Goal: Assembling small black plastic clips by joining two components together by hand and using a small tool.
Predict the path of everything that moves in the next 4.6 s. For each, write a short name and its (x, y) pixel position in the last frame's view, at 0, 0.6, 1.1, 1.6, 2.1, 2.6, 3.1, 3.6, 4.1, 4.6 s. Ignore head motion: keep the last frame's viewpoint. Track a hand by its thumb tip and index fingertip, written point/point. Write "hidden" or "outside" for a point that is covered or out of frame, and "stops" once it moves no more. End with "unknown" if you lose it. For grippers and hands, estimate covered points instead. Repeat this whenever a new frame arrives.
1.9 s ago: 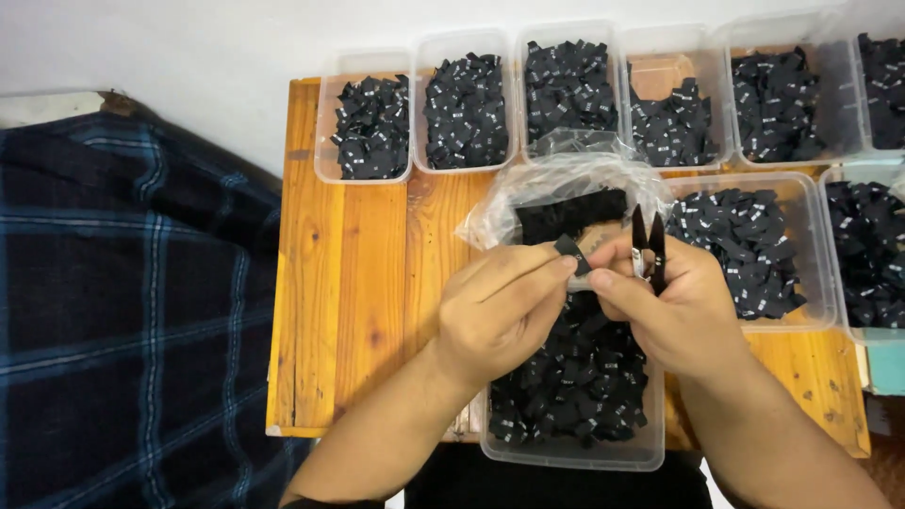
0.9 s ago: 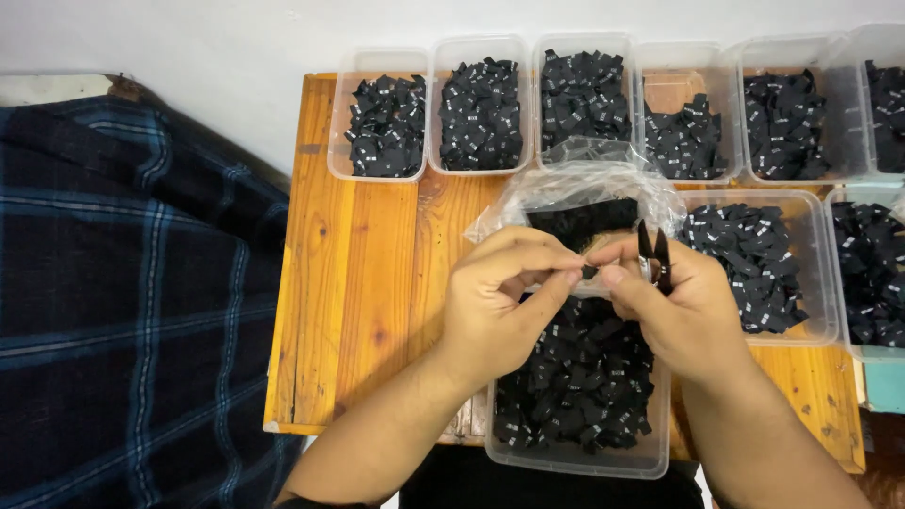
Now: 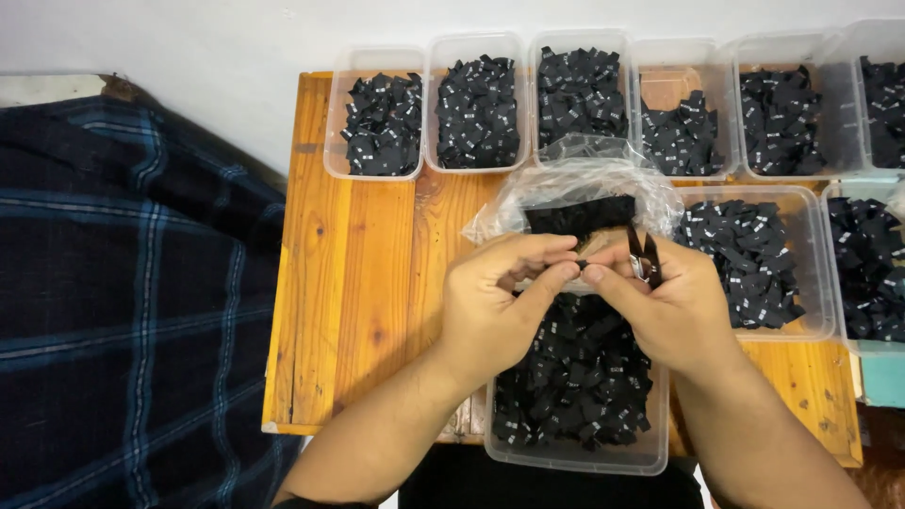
black thread snips: (643, 260) (646, 255) (624, 247) (574, 270) (573, 276) (571, 280) (571, 282) (571, 285) (569, 280) (566, 279)
small black fabric label: (581, 264) (584, 265) (559, 249) (550, 254) (554, 262) (554, 271) stops
left hand: (573, 264)/(571, 236) (578, 269)/(575, 235) (550, 251)/(544, 223) (539, 253)/(529, 226) (549, 264)/(535, 224) (551, 273)/(538, 232) stops
right hand: (585, 271)/(588, 263) (590, 260)/(589, 252) (627, 259)/(589, 275) (584, 276)/(558, 274) (580, 279)/(557, 290) (576, 292)/(569, 303) (577, 295)/(576, 310) stops

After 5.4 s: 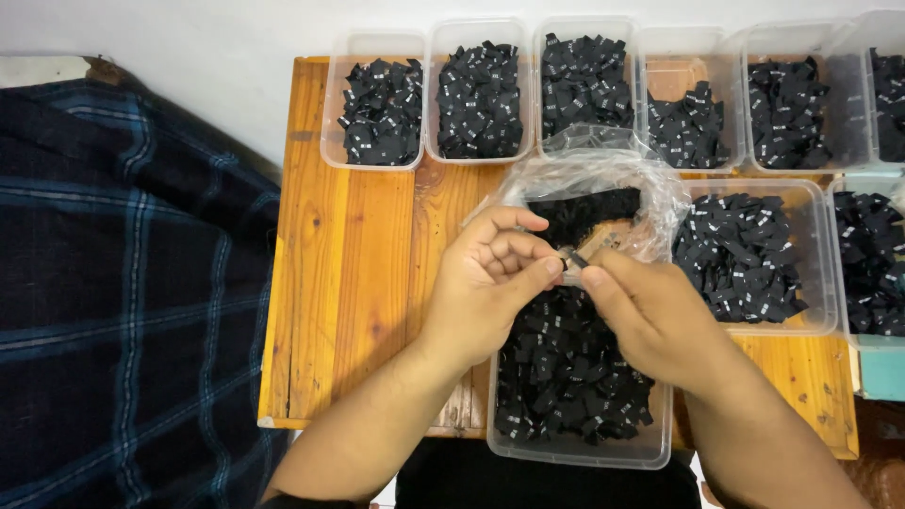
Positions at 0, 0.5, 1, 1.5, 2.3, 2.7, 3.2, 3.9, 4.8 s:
black thread snips: (580, 262) (641, 261) (659, 247) (634, 263) (647, 258) (647, 257) (660, 240) (650, 255) (652, 255)
small black fabric label: (563, 262) (579, 270) (591, 262) (573, 268) (580, 274) (585, 276) (582, 261) (588, 269) (591, 274)
left hand: (554, 263)/(543, 227) (575, 276)/(563, 234) (586, 285)/(570, 234) (568, 267)/(546, 208) (576, 275)/(553, 206) (587, 277)/(572, 221) (586, 270)/(576, 244) (584, 274)/(584, 249) (592, 278)/(595, 253)
right hand: (595, 268)/(589, 304) (596, 271)/(595, 250) (617, 258)/(606, 258) (590, 276)/(590, 264) (597, 276)/(594, 255) (597, 274)/(595, 260) (610, 262)/(599, 248) (599, 272)/(593, 258) (604, 271)/(597, 262)

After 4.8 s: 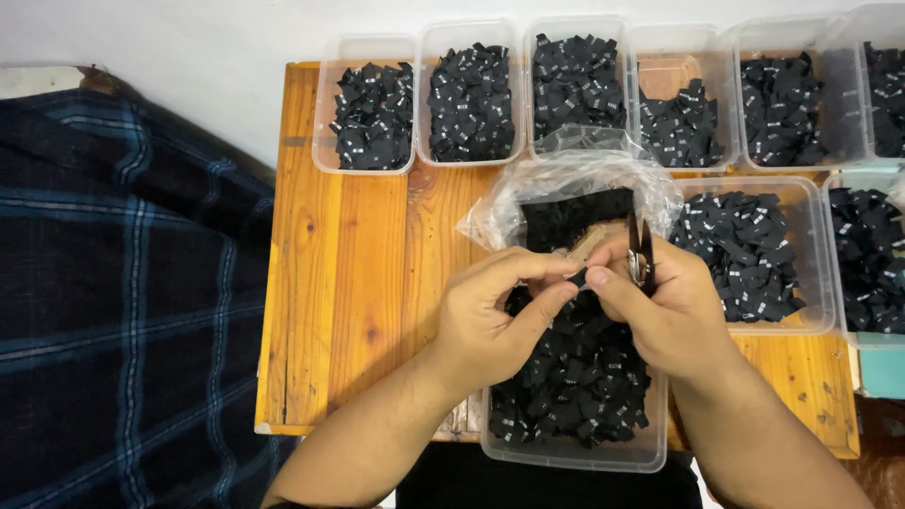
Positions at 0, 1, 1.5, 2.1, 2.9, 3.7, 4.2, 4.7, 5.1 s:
black thread snips: (641, 256) (626, 260) (591, 273) (583, 292) (580, 306) (590, 283) (579, 282) stops
small black fabric label: (578, 277) (573, 277) (550, 289) (554, 296) (555, 301) (555, 286) (541, 267) (544, 270) (552, 272)
left hand: (578, 282)/(580, 256) (567, 274)/(575, 269) (546, 282)/(556, 286) (548, 293)/(556, 299) (560, 304)/(563, 304) (551, 284)/(556, 279) (534, 269)/(547, 254) (535, 268)/(550, 258) (545, 274)/(554, 259)
right hand: (593, 273)/(586, 264) (591, 271)/(577, 274) (592, 286)/(581, 277) (578, 307)/(574, 298) (573, 319)/(571, 309) (590, 295)/(580, 299) (583, 290)/(573, 297) stops

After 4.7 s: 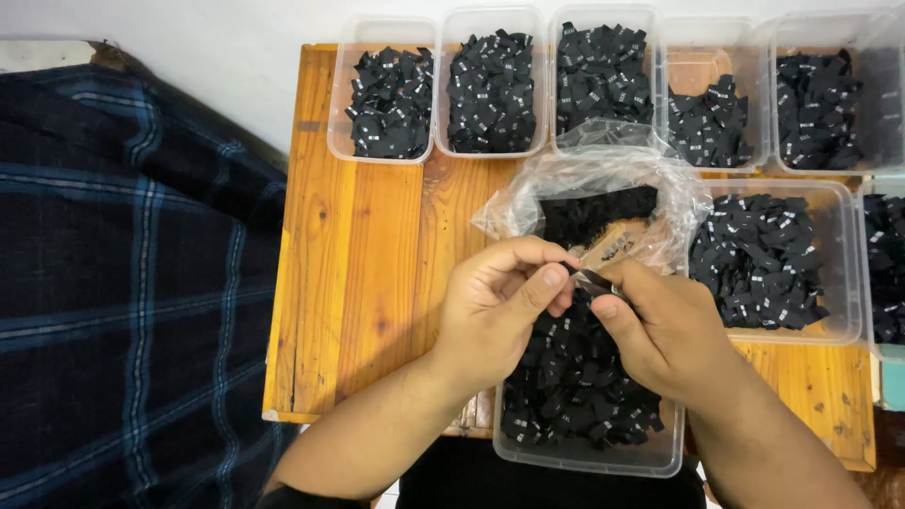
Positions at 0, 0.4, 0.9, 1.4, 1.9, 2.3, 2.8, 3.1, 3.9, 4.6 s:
black thread snips: (598, 284) (599, 280) (596, 279) (597, 281) (598, 284) (643, 266) (660, 271) (674, 261) (895, 154) (849, 150)
small black fabric label: (568, 269) (576, 271) (574, 269) (574, 271) (576, 272) (584, 267) (600, 281) (597, 282) hidden hidden
left hand: (560, 266)/(575, 256) (569, 273)/(578, 258) (569, 271)/(578, 256) (566, 273)/(575, 259) (567, 273)/(577, 263) (574, 277)/(588, 255) (589, 293)/(594, 250) (553, 283)/(590, 254) (568, 282)/(597, 280) (571, 280)/(598, 274)
right hand: (602, 295)/(591, 299) (603, 291)/(592, 295) (600, 290)/(593, 293) (599, 289)/(592, 295) (600, 289)/(593, 298) (624, 280)/(609, 285) (614, 277)/(618, 293) (629, 269)/(628, 281) (862, 146)/(862, 155) (832, 149)/(846, 146)

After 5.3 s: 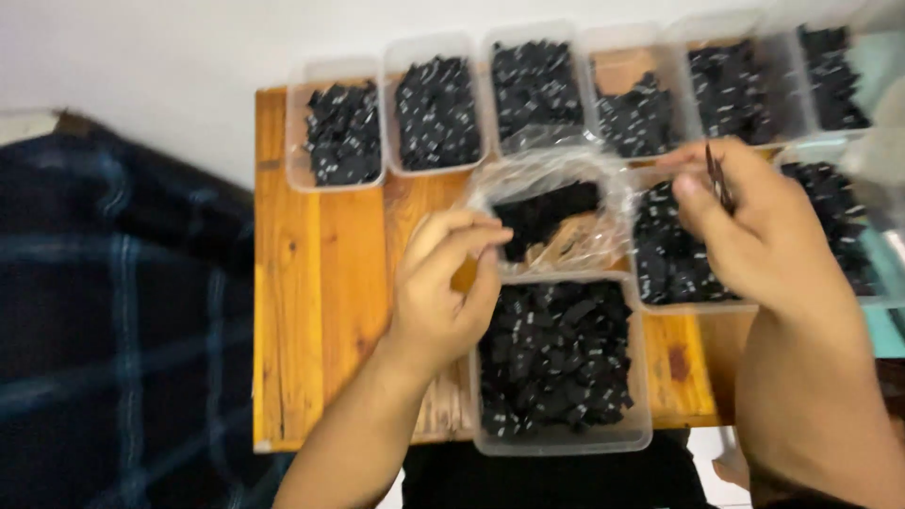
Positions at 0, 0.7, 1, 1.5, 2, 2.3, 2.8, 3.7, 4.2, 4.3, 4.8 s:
black thread snips: (718, 181) (555, 314) (548, 305) (620, 279) (622, 260) (626, 264) (609, 333) (630, 278) (627, 279) (629, 275) (632, 272)
left hand: (488, 248)/(507, 236) (482, 242)/(500, 226) (485, 241)/(505, 230) (535, 301)/(545, 277) (532, 285)/(533, 273) (544, 284)/(546, 271) (532, 284)/(532, 279) (549, 301)/(544, 287) (552, 299)/(553, 280) (553, 297)/(554, 274) (540, 287)/(547, 281)
right hand: (686, 185)/(674, 165) (561, 323)/(562, 297) (550, 317)/(566, 295) (564, 292)/(565, 292) (572, 271)/(561, 266) (566, 282)/(565, 273) (561, 280)/(568, 275) (573, 283)/(571, 280) (568, 286)/(569, 290) (569, 280)/(569, 285) (579, 271)/(572, 270)

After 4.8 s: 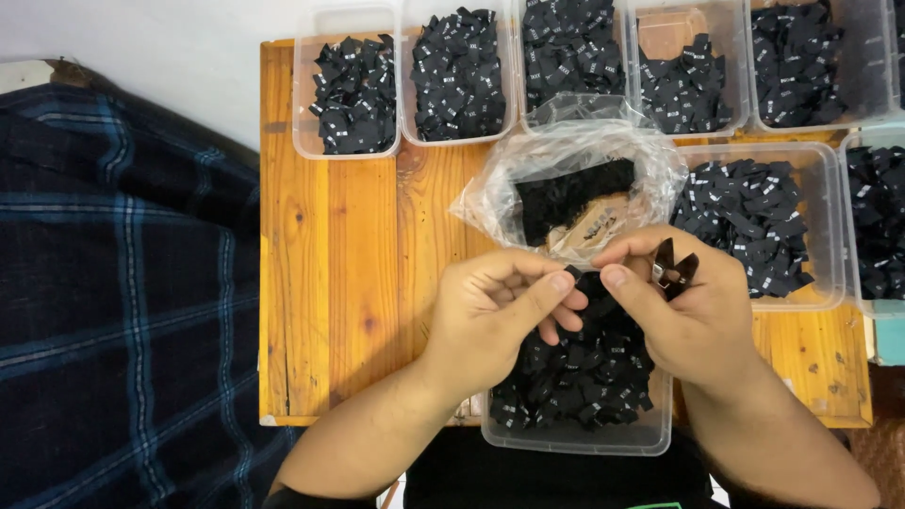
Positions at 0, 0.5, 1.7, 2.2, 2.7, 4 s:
black thread snips: (672, 270) (662, 283) (647, 262) (640, 256) (621, 254) (599, 280)
small black fabric label: (574, 273) (581, 286) (570, 251) (571, 240) (587, 242) (582, 276)
left hand: (568, 283)/(575, 276) (577, 295)/(581, 290) (562, 252)/(572, 242) (563, 239)/(572, 231) (577, 241)/(589, 236) (581, 268)/(587, 272)
right hand: (609, 265)/(602, 263) (600, 285)/(596, 284) (664, 265)/(606, 262) (640, 265)/(610, 277) (632, 261)/(594, 279) (613, 292)/(586, 306)

